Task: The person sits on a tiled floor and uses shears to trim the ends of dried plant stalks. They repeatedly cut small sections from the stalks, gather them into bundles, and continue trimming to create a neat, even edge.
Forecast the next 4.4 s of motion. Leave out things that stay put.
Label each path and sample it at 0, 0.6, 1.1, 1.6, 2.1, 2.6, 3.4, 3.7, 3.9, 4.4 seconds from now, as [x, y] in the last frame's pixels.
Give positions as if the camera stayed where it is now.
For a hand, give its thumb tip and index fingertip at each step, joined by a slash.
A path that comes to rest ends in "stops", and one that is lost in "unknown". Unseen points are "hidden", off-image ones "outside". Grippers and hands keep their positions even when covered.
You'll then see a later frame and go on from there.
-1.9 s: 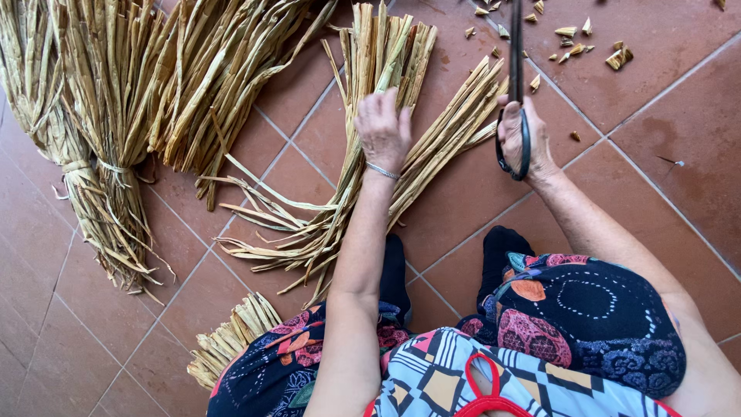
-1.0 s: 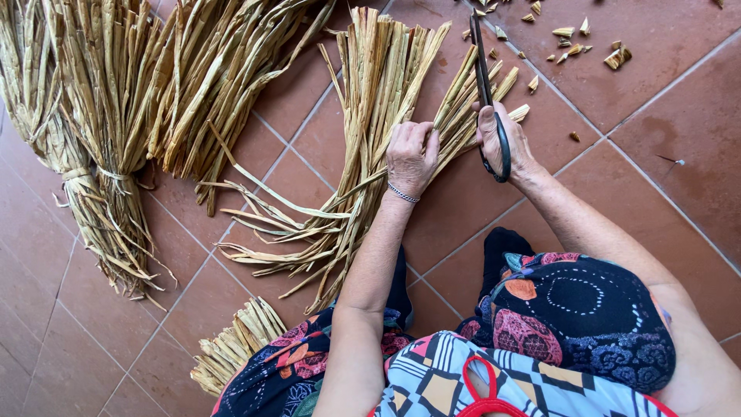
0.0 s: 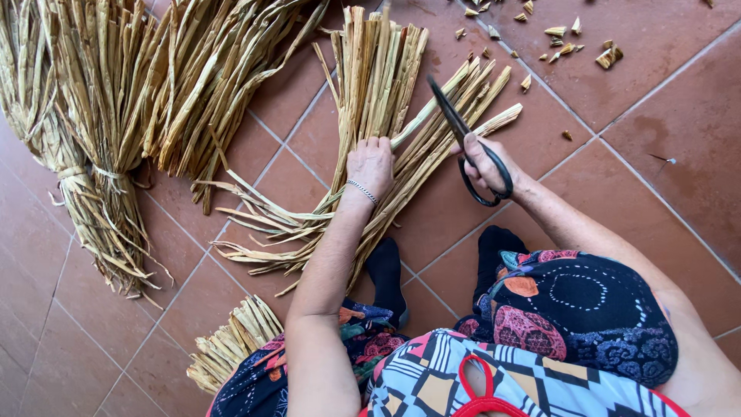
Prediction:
black metal shears: [463, 137] [469, 139] [468, 145] [469, 146] [476, 132] [478, 122] [498, 107] [499, 103] [500, 105] [473, 127]
brown dried stalk: hidden hidden hidden [354, 82] [419, 90] [456, 90] [463, 95] [463, 96] [462, 97] hidden
left hand: [394, 158]/[386, 147] [423, 145]/[410, 148] [380, 114]/[383, 112] [373, 105]/[367, 104] [415, 94]/[419, 89] [449, 96]/[454, 93] [459, 113]/[457, 110] [457, 114]/[457, 114] [458, 117]/[459, 116] [412, 107]/[403, 102]
right hand: [470, 137]/[454, 154] [465, 144]/[461, 157] [464, 152]/[462, 163] [463, 154]/[463, 162] [471, 145]/[463, 132] [471, 137]/[472, 118] [489, 119]/[486, 121] [498, 117]/[488, 115] [498, 115]/[488, 120] [483, 123]/[462, 143]

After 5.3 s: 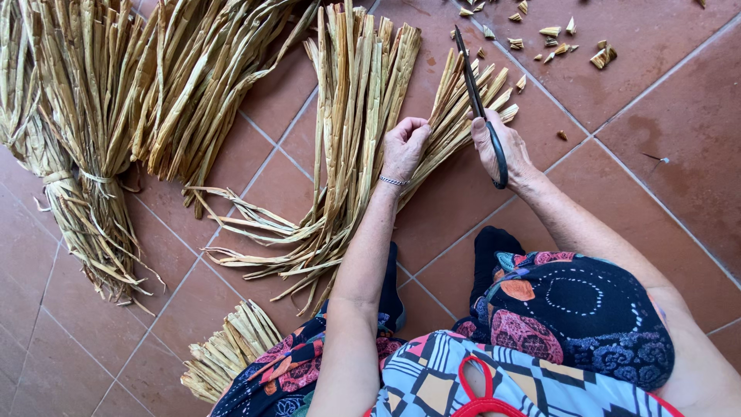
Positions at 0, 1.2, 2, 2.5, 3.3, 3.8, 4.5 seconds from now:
wide tan dried stalk: [397, 81] [422, 89] [447, 93] [433, 89] hidden hidden hidden
pale dried stalk: hidden hidden hidden hidden [387, 75] [431, 92] [437, 100]
left hand: [427, 127]/[430, 127] [412, 118]/[409, 111] [441, 125]/[436, 117] [435, 126]/[420, 106] [391, 96]/[392, 95] [419, 116]/[415, 116] [427, 127]/[422, 127]
right hand: [475, 121]/[472, 117] [466, 126]/[470, 118] [468, 125]/[473, 116] [480, 114]/[474, 117] [466, 126]/[461, 131] [464, 128]/[467, 118] [461, 131]/[469, 119]

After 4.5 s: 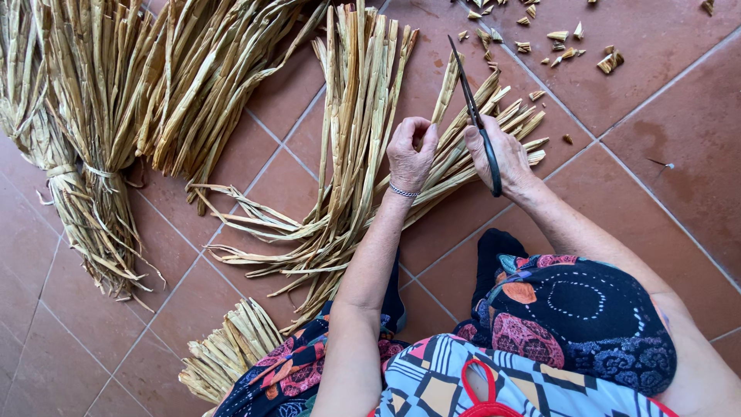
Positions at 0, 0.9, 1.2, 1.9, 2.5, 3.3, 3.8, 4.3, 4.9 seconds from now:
black metal shears: [477, 118] [475, 127] [477, 113] [485, 110] [511, 99] [481, 118] [475, 121] [480, 116] [489, 115]
thin dried stalk: hidden [391, 87] [429, 97] [444, 106] hidden hidden hidden hidden hidden
thick golden dried stalk: hidden hidden hidden hidden hidden [412, 75] [441, 88] [450, 86] [466, 87]
left hand: [433, 127]/[428, 126] [396, 107]/[392, 106] [415, 126]/[417, 126] [426, 138]/[429, 139] [408, 107]/[402, 101] [396, 97]/[395, 92] [435, 109]/[436, 102] [447, 108]/[448, 102] [461, 111]/[462, 106]
right hand: [467, 130]/[475, 119] [481, 123]/[462, 146] [478, 119]/[466, 125] [479, 121]/[472, 120] [509, 111]/[495, 111] [472, 141]/[473, 116] [468, 139]/[473, 116] [474, 132]/[478, 115] [481, 130]/[481, 127]

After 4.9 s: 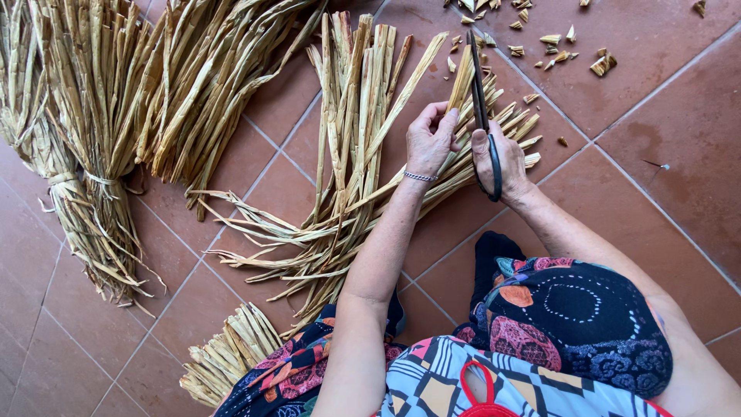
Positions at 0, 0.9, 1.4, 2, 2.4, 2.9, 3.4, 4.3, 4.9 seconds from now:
black metal shears: [483, 116] [505, 97] [473, 109] [474, 105] [468, 116] [464, 113] [466, 109] [479, 107] [472, 131]
long pale dried stalk: [411, 83] [411, 83] [427, 83] [446, 98] [435, 95] hidden hidden hidden hidden
golden dried stalk: hidden hidden hidden [383, 79] [383, 79] [409, 83] [431, 94] [446, 94] hidden
left hand: [454, 111]/[456, 106] [416, 99]/[402, 84] [414, 109]/[416, 112] [435, 119]/[438, 122] [397, 97]/[385, 91] [396, 110]/[395, 113] [413, 120]/[417, 110] [432, 115]/[429, 113] [422, 113]/[413, 104]
right hand: [475, 131]/[474, 127] [505, 114]/[487, 106] [472, 120]/[463, 123] [472, 113]/[464, 120] [471, 122]/[454, 133] [462, 123]/[456, 120] [462, 120]/[457, 117] [481, 120]/[464, 120] [481, 123]/[456, 149]

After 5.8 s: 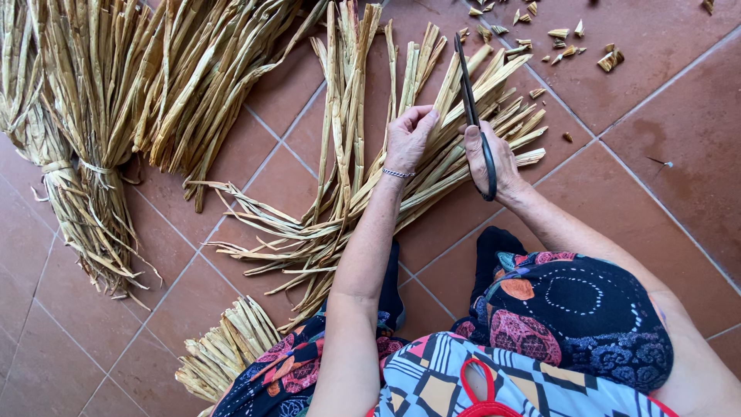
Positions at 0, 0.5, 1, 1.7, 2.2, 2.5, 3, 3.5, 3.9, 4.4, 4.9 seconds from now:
black metal shears: [474, 118] [470, 126] [473, 122] [474, 118] [475, 114] [494, 104] [479, 119] [485, 105] [498, 99] [462, 121] [463, 124]
yellowish dried stalk: [411, 74] [411, 74] [420, 78] [445, 93] [449, 93] [457, 93] hidden hidden hidden hidden hidden
tan dried stalk: hidden hidden hidden [420, 63] [420, 63] [420, 63] [428, 61] [455, 79] [456, 82] hidden hidden
left hand: [434, 114]/[436, 110] [434, 117]/[435, 110] [418, 101]/[414, 102] [432, 110]/[434, 112] [435, 115]/[435, 117] [438, 117]/[436, 116] [422, 86]/[415, 85] [442, 111]/[437, 106] [442, 113]/[437, 107] [418, 122]/[416, 115] [362, 60]/[355, 56]
right hand: [469, 129]/[465, 128] [478, 121]/[455, 145] [474, 126]/[461, 136] [469, 126]/[467, 134] [476, 119]/[468, 131] [501, 109]/[476, 124] [484, 122]/[466, 137] [476, 114]/[480, 114] [495, 103]/[483, 116] [463, 126]/[452, 138] [466, 128]/[454, 141]

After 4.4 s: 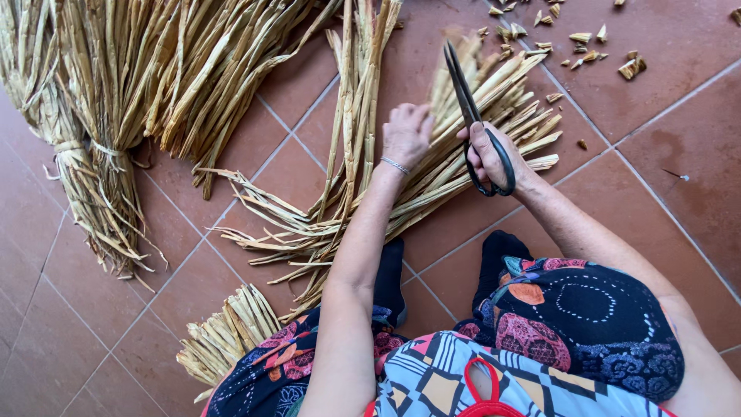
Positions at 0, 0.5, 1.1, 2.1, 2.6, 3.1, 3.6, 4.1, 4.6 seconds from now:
black metal shears: [475, 122] [475, 124] [475, 97] [498, 52] [501, 11] [431, 66] [439, 62] [480, 50] [456, 67]
slender brown dried stalk: hidden [365, 35] [433, 63] hidden hidden hidden hidden hidden hidden
brownish dried stalk: hidden hidden hidden hidden [390, 14] [404, 38] [417, 43] [414, 46] hidden
pale-tipped dried stalk: hidden hidden [377, 39] [377, 39] [377, 39] [377, 39] [377, 39] [377, 39] [394, 32]
left hand: [429, 120]/[427, 113] [377, 53]/[370, 48] [423, 89]/[423, 87] [353, 89]/[347, 85] [393, 26]/[379, 21] [402, 48]/[406, 48] [412, 54]/[421, 50] [409, 53]/[397, 48] [411, 61]/[405, 62]
right hand: [476, 126]/[462, 138] [478, 128]/[464, 141] [465, 114]/[468, 91] [471, 64]/[484, 43] [483, 18]/[482, 26] [424, 84]/[430, 66] [425, 81]/[438, 79] [467, 59]/[463, 63] [448, 78]/[448, 82]

